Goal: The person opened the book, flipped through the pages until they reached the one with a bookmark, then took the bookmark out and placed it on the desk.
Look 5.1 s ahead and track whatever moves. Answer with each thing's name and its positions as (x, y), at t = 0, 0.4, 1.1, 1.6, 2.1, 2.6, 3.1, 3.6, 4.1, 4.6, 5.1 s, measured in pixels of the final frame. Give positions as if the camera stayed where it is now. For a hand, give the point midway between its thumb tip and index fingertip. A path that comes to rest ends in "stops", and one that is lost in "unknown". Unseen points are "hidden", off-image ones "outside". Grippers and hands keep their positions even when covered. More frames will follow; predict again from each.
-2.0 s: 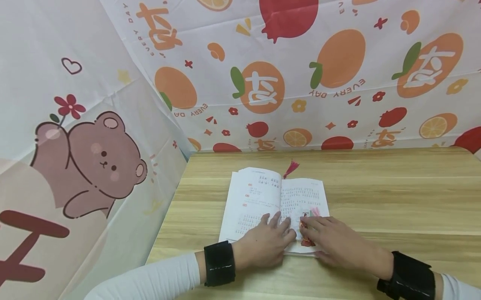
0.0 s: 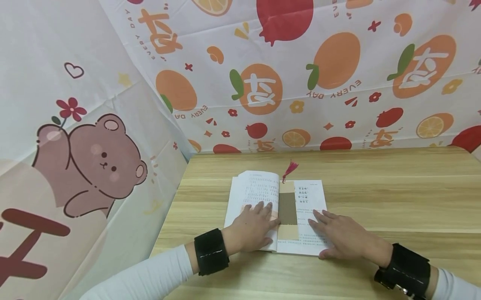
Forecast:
brown bookmark with pink tassel: (288, 210) (288, 210) (288, 209) (287, 209) (301, 203) (342, 191) (354, 210) stops
left hand: (264, 233) (262, 238) (261, 237) (263, 237) (261, 238) (261, 238) (261, 238) (262, 239) (261, 240) (256, 240) (246, 234)
right hand: (301, 242) (299, 239) (284, 207) (278, 203) (292, 198) (334, 188) (346, 208) (350, 214) (319, 219) (310, 238) unknown

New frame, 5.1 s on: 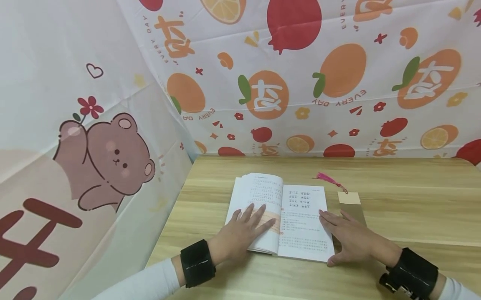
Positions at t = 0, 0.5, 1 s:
paperback book with yellow cover: (281, 218) (282, 216) (307, 215)
left hand: (248, 235) (252, 227) (300, 231)

